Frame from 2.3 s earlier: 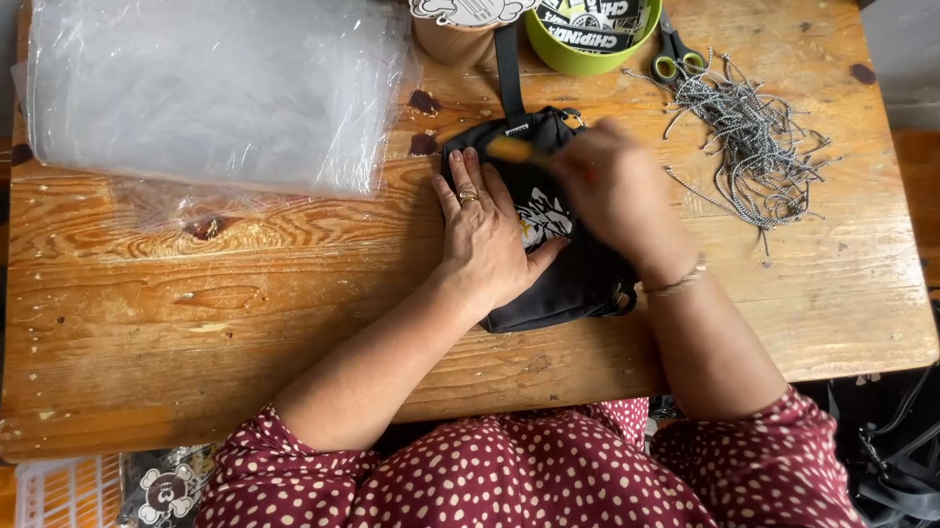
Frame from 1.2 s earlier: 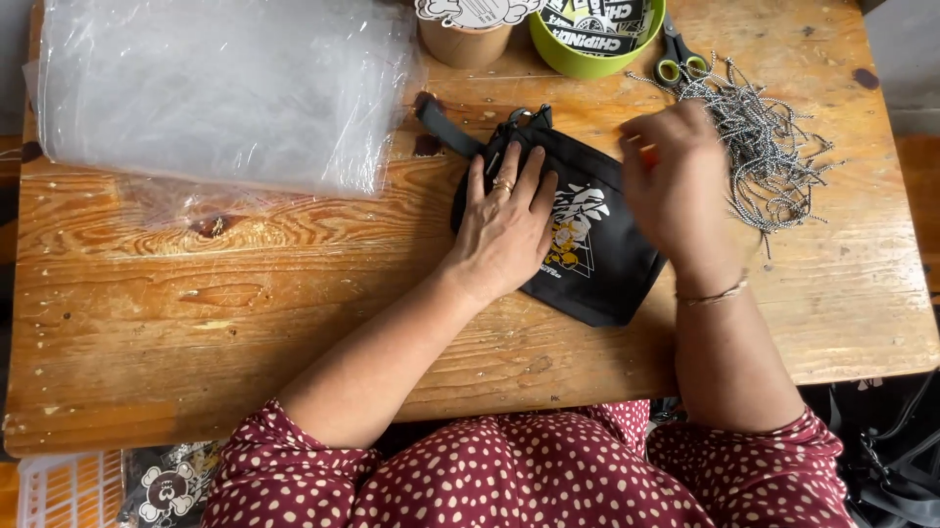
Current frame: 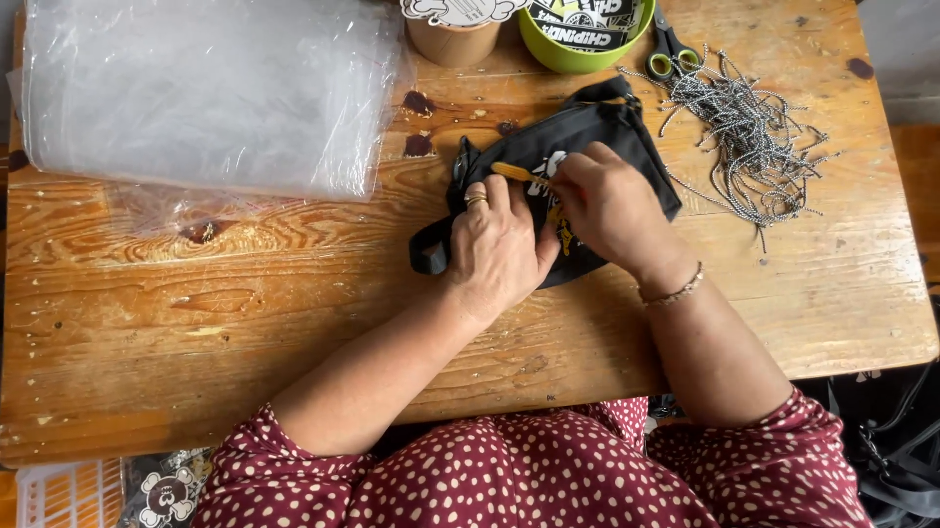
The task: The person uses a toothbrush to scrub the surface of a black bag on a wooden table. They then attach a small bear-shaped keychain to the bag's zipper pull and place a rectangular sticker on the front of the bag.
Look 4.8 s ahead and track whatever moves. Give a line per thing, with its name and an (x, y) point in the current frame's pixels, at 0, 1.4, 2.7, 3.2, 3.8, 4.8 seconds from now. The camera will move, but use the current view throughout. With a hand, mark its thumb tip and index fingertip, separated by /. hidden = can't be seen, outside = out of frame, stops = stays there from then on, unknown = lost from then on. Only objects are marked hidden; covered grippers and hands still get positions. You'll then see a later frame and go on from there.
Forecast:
black printed zipper bag: (555, 191) (551, 187) (547, 186) (536, 165) (534, 167) (522, 178)
orange toothbrush: (546, 182) (614, 188) (591, 212) (627, 205) (621, 215) (630, 179)
left hand: (552, 231)/(509, 185) (565, 236)/(510, 188) (555, 265)/(503, 155) (508, 187)/(496, 138) (530, 198)/(518, 145) (525, 221)/(503, 144)
right hand: (561, 192)/(559, 183) (619, 191)/(617, 190) (583, 216)/(576, 215) (626, 209)/(619, 202) (615, 219)/(603, 204) (619, 184)/(616, 171)

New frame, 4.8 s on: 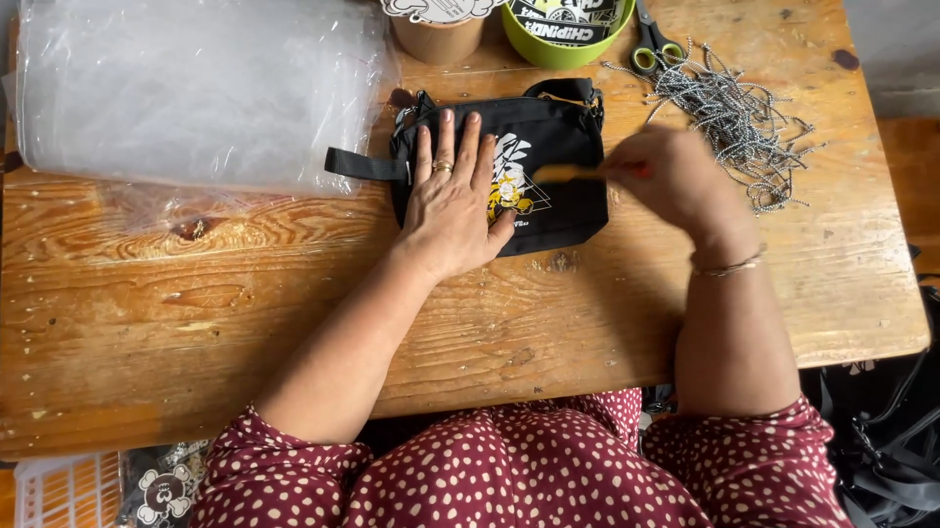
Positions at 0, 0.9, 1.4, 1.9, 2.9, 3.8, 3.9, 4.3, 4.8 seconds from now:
black printed zipper bag: (507, 173) (510, 187) (507, 193) (505, 193) (509, 190) stops
orange toothbrush: (614, 172) (617, 160) (599, 147) (618, 154) (618, 176) (593, 157) (554, 151) (559, 145) (514, 164)
left hand: (511, 216)/(487, 140) (518, 236)/(491, 153) (518, 243)/(478, 128) (520, 244)/(477, 127) (520, 215)/(495, 139) (548, 213)/(475, 122) (535, 209)/(459, 119) stops
right hand: (603, 177)/(600, 164) (616, 163)/(609, 154) (597, 155)/(603, 148) (622, 159)/(623, 150) (620, 180)/(614, 173) (598, 163)/(606, 158) (567, 164)/(568, 161) (576, 165)/(579, 155) (531, 186)/(533, 176)

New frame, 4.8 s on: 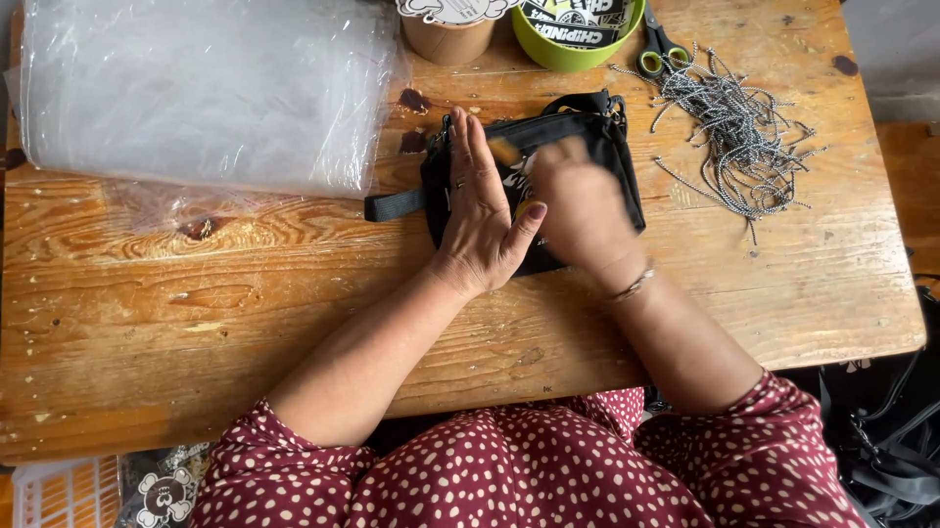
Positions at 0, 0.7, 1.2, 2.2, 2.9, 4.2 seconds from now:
black printed zipper bag: (529, 188) (527, 190) (530, 189) (533, 173) (525, 192) (557, 148)
orange toothbrush: (526, 164) (559, 143) (535, 170) (620, 214) (615, 179) (739, 97)
left hand: (545, 208)/(473, 118) (532, 199)/(473, 115) (472, 165)/(460, 108) (517, 175)/(525, 147) (506, 219)/(501, 163) (505, 164)/(493, 171)
right hand: (542, 186)/(545, 177) (570, 146)/(576, 156) (542, 177)/(551, 176) (625, 213)/(620, 222) (625, 187)/(619, 175) (745, 109)/(747, 111)

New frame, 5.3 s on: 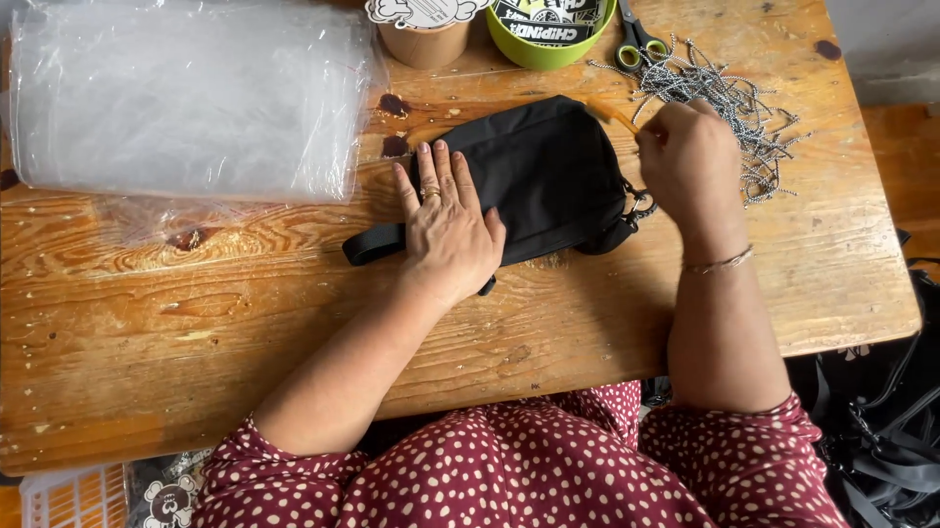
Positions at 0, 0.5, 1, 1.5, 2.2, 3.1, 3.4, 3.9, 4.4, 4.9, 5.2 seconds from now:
orange toothbrush: (636, 129) (637, 117) (592, 127) (596, 112) (587, 196) (602, 144) (533, 145) (512, 143) (573, 124) (663, 142) (657, 153)
left hand: (493, 217)/(454, 158) (501, 222)/(449, 158) (506, 213)/(449, 161) (503, 225)/(449, 159) (495, 193)/(467, 147) (493, 209)/(454, 151) (497, 217)/(440, 151) (502, 211)/(440, 146) (500, 212)/(449, 169) (492, 207)/(446, 158) (493, 207)/(457, 155)
right hand: (643, 140)/(651, 138) (650, 126)/(652, 130) (621, 130)/(617, 129) (616, 123)/(621, 117) (614, 196)/(604, 195) (616, 149)/(617, 138) (566, 156)/(564, 151) (560, 151)/(553, 143) (615, 128)/(613, 128) (666, 148)/(680, 141) (616, 127)/(628, 105)

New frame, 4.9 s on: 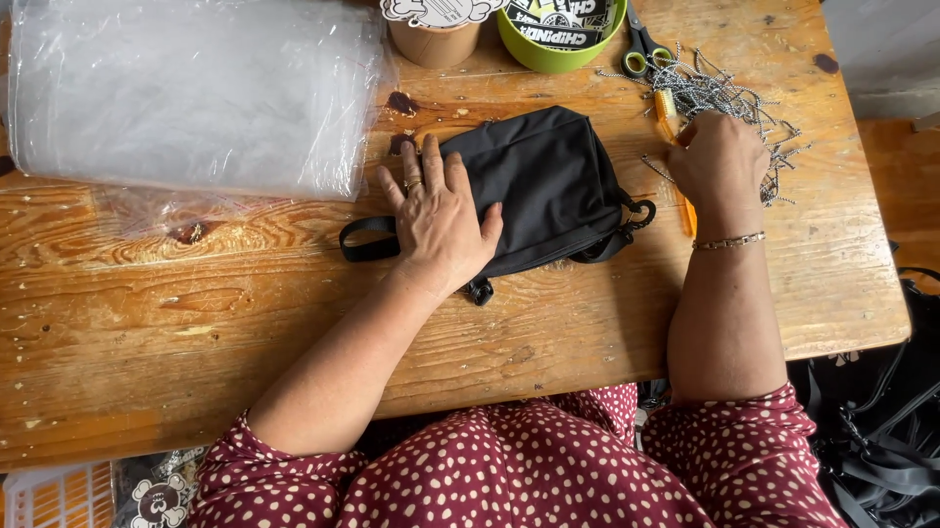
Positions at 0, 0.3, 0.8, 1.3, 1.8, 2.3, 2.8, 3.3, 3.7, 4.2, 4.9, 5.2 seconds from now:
black printed zipper bag: (521, 192) (519, 193) (523, 203) (517, 204) (518, 203) (519, 203) (520, 202) (530, 190) (532, 171) (520, 203) (532, 221) (526, 219)
left hand: (497, 208)/(453, 157) (499, 207)/(464, 155) (503, 221)/(468, 166) (504, 219)/(467, 165) (499, 225)/(466, 165) (493, 218)/(466, 165) (500, 224)/(470, 163) (575, 284)/(521, 195) (537, 233)/(538, 212) (452, 170)/(487, 190) (517, 193)/(488, 157) (492, 215)/(472, 162)
right hand: (668, 153)/(682, 147) (622, 131)/(635, 110) (530, 171)/(575, 115) (494, 205)/(527, 149) (469, 234)/(497, 170) (471, 217)/(487, 155) (489, 240)/(500, 177) (587, 178)/(609, 147) (642, 115)/(620, 97) (628, 190)/(616, 180) (568, 159)/(583, 119) (470, 241)/(494, 159)

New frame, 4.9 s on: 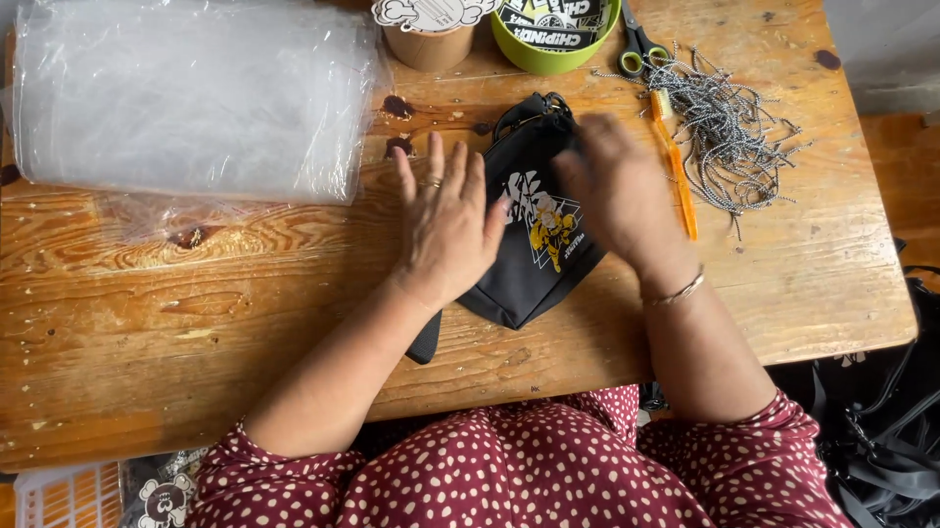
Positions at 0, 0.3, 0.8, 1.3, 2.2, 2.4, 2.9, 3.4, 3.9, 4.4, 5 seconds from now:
black printed zipper bag: (526, 223) (520, 221) (518, 221) (510, 219) (526, 235) (528, 244) (534, 263) (526, 261) (520, 271) (521, 272) (519, 261)
left hand: (509, 196)/(481, 159) (486, 217)/(466, 164) (489, 219)/(469, 160) (483, 218)/(488, 152) (502, 185)/(525, 172) (517, 192)/(538, 183) (539, 212)/(545, 209) (540, 208)/(542, 184) (534, 205)/(531, 196) (525, 206)/(525, 206) (504, 194)/(509, 158)
right hand: (561, 161)/(576, 121) (463, 243)/(487, 162) (468, 225)/(508, 148) (461, 236)/(495, 152) (563, 151)/(556, 128) (577, 153)/(566, 140) (571, 179)/(560, 190) (561, 219)/(549, 184) (538, 201)/(546, 211) (537, 214)/(547, 218) (526, 169)/(541, 165)

